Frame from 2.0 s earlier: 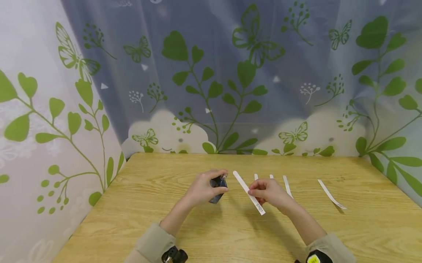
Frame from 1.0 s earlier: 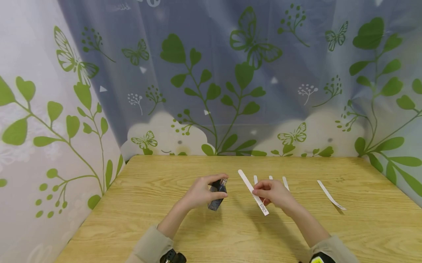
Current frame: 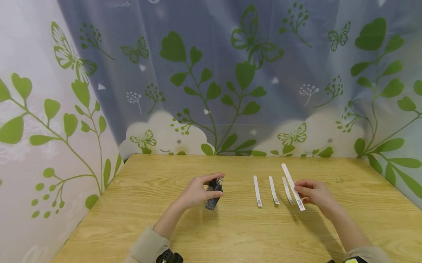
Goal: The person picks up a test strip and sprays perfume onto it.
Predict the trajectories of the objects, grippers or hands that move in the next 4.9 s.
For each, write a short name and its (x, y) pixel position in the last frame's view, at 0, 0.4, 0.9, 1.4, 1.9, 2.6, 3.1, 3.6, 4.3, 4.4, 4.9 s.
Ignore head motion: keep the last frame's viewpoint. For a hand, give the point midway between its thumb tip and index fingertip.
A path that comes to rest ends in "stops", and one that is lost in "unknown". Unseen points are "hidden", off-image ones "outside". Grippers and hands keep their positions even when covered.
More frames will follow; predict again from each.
white paper test strip: (293, 187) (306, 187) (310, 187) (308, 188) (308, 188) (311, 192) (309, 183) stops
right hand: (288, 184) (300, 185) (303, 188) (304, 190) (305, 191) (307, 190) (306, 187) (293, 182) (285, 188) stops

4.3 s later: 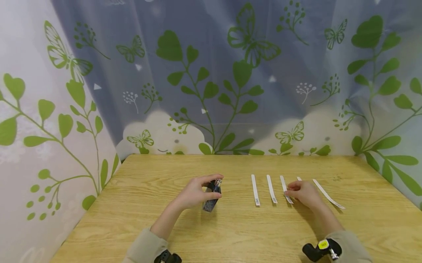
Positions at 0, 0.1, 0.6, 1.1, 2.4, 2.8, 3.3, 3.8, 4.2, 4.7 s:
white paper test strip: (286, 189) (286, 190) (286, 190) (285, 190) (282, 188) (276, 185) (273, 186) (264, 188) (257, 191) (250, 192)
right hand: (282, 187) (282, 188) (282, 189) (282, 190) (280, 186) (274, 184) (271, 185) (262, 187) (255, 190) (248, 192)

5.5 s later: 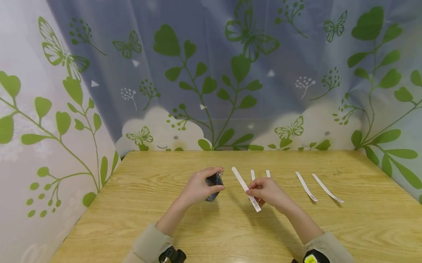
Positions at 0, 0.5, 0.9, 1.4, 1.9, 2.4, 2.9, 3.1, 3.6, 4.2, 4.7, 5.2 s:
white paper test strip: (246, 189) (249, 192) (251, 194) (248, 193) (245, 192) (246, 192) (248, 194) (250, 193) (262, 188) (283, 180) (289, 180) (288, 181)
right hand: (245, 189) (245, 189) (246, 190) (245, 189) (245, 188) (245, 189) (246, 188) (249, 187) (264, 182) (285, 178) (289, 180) (289, 184)

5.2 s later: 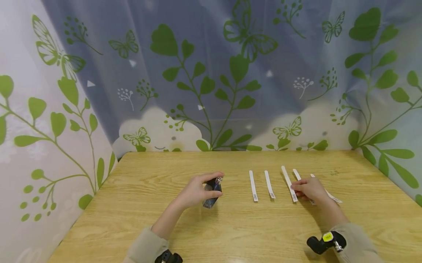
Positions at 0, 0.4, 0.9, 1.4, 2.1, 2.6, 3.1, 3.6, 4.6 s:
right hand: (287, 184) (286, 185) (286, 185) (287, 182) (272, 173) (267, 179) (266, 183) (266, 185) (264, 178)

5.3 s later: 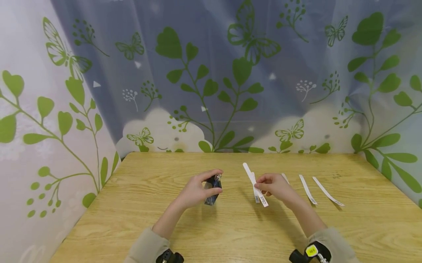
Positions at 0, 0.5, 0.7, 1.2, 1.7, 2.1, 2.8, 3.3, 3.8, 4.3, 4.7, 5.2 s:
white paper test strip: (256, 185) (250, 189) (247, 192) (242, 192) (242, 192) (243, 192) (243, 191) (245, 189) (246, 189) (246, 190) (249, 188) (257, 186)
right hand: (253, 182) (248, 186) (245, 189) (240, 190) (240, 189) (241, 189) (242, 188) (243, 187) (244, 186) (244, 187) (247, 186) (254, 184)

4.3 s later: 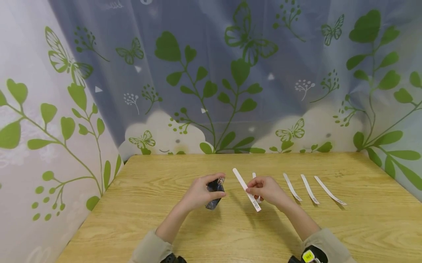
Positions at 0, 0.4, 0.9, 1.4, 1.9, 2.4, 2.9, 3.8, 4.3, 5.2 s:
white paper test strip: (247, 190) (250, 188) (258, 186) (270, 183) (279, 181) (283, 179) (279, 177) (275, 184) stops
right hand: (245, 187) (248, 186) (254, 184) (266, 181) (275, 180) (279, 178) (276, 177) (273, 183) stops

